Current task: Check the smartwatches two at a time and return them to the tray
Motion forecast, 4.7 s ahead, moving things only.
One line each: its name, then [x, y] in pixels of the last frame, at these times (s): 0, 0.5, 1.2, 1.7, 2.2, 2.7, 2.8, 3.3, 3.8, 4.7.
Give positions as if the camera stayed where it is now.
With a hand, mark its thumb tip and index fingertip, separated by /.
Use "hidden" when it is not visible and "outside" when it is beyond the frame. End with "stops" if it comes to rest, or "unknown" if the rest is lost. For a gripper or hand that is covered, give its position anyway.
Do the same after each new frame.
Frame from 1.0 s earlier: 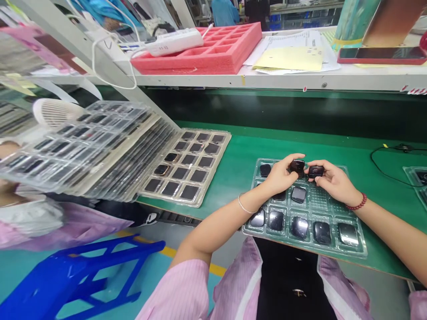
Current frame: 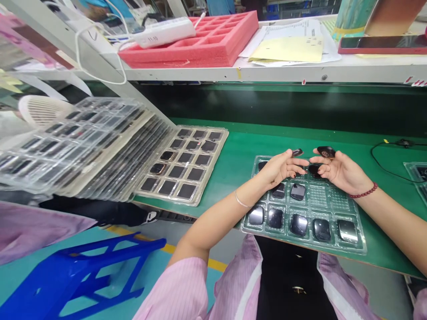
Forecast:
black square smartwatch: [296, 153] [296, 156] [300, 164] [299, 163] [300, 165] [300, 165] [300, 164] [298, 166] [300, 165] [341, 284]
black square smartwatch: [326, 152] [324, 156] [319, 167] stops
left hand: [294, 148]/[304, 154] [301, 159]/[300, 149] [301, 169]/[307, 156] [299, 171]/[306, 158] [299, 172]/[308, 160] [300, 172]/[307, 159] [301, 171]/[306, 159] [303, 167]/[305, 162] [301, 170]/[308, 159] outside/[399, 306]
right hand: [331, 151]/[314, 153] [322, 162]/[318, 152] [311, 173]/[310, 162] stops

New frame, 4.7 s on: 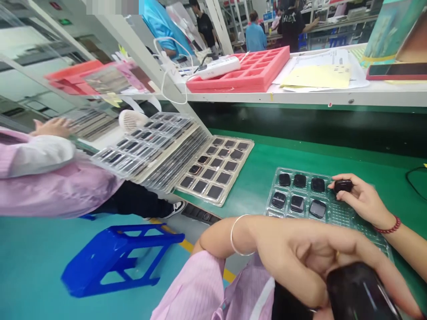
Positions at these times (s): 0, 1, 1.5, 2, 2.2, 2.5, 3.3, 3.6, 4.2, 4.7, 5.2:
black square smartwatch: [360, 293] [307, 173] [309, 176] [312, 182] [313, 182] [313, 182] [313, 182] [310, 180] [313, 174] [314, 184] [315, 185]
black square smartwatch: [343, 186] hidden [335, 180] [333, 185] [334, 185] [334, 186] [333, 186] [332, 185] [331, 177] [328, 185] [326, 186]
left hand: outside [310, 183]/[312, 166] [311, 185]/[317, 170] [312, 189]/[320, 178] [311, 189]/[320, 179] [311, 189]/[319, 179] [316, 189]/[320, 179] [313, 187]/[318, 176] [314, 182]/[318, 166] [321, 192]/[320, 168] [322, 194]/[321, 171]

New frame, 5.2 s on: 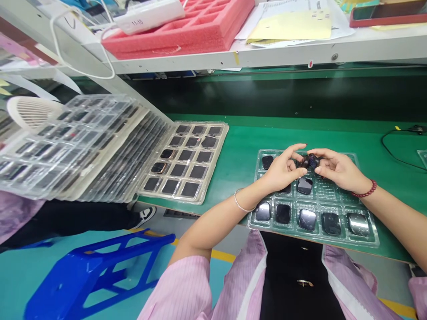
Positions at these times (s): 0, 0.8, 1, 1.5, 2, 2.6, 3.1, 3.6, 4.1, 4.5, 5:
black square smartwatch: [302, 164] [300, 157] [298, 157] [300, 162] [326, 185] [323, 181] stops
black square smartwatch: [313, 163] [317, 156] [317, 158] [321, 165] [350, 190] [349, 190] [349, 190] hidden hidden hidden hidden
black square smartwatch: [263, 212] [263, 212] [263, 212] [263, 212] [263, 212] [263, 211] [284, 160] [288, 158] [292, 157] [292, 154] [294, 157]
black square smartwatch: [283, 213] [283, 213] [283, 213] [283, 213] [283, 213] [283, 213] [287, 212] [316, 158] [313, 158] stops
left hand: [309, 171]/[306, 147] [304, 166]/[305, 149] [301, 167]/[304, 150] [300, 165]/[302, 159] [339, 185]/[333, 184] [266, 217]/[263, 207] [291, 161]/[294, 155] [294, 161]/[296, 148] [294, 159]/[299, 148] [293, 154]/[298, 143] [295, 157]/[300, 148]
right hand: [312, 169]/[306, 155] [316, 163]/[310, 148] [314, 166]/[309, 150] [316, 166]/[314, 161] [348, 182]/[346, 185] [290, 214]/[294, 209] [286, 214]/[286, 213] [311, 157]/[310, 152] [313, 159]/[308, 147] stops

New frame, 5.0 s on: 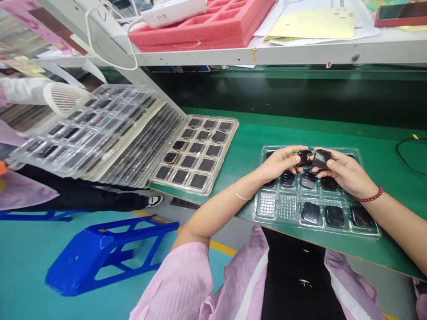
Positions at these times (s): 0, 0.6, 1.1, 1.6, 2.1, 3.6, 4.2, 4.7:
black square smartwatch: [322, 159] [326, 168] [324, 167] stops
left hand: [304, 158]/[309, 149] [304, 162]/[308, 159] [305, 167]/[307, 159] [302, 168]/[307, 161] [300, 168]/[307, 161] [301, 159]/[305, 152] [297, 165]/[304, 150] [296, 166]/[303, 150]
right hand: [323, 161]/[314, 150] [321, 164]/[315, 161] [317, 166]/[313, 161] [316, 167]/[313, 162] [315, 168]/[312, 162] [320, 163]/[311, 159] [317, 171]/[313, 155] [316, 169]/[313, 158]

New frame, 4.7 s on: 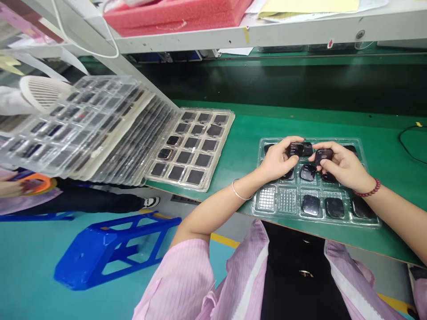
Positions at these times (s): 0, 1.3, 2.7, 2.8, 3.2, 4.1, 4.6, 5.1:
right hand: [316, 160]/[313, 149] [321, 156]/[314, 139] [317, 163]/[313, 144] [320, 159]/[313, 142] [321, 158]/[314, 144] [318, 163]/[313, 147] stops

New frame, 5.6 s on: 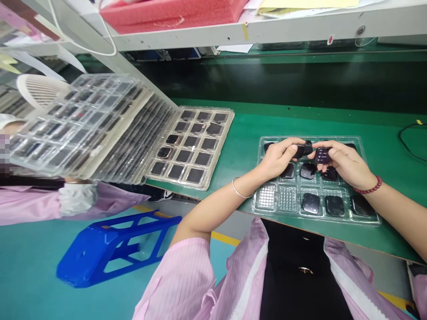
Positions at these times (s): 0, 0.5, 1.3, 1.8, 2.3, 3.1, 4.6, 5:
left hand: [299, 147]/[305, 143] [296, 157]/[304, 138] [297, 152]/[305, 149] [297, 152]/[305, 148] [295, 154]/[302, 142] [297, 157]/[303, 141] stops
right hand: [321, 152]/[313, 146] [317, 160]/[314, 143] [317, 155]/[311, 151] [317, 155]/[311, 151] [318, 158]/[311, 144] stops

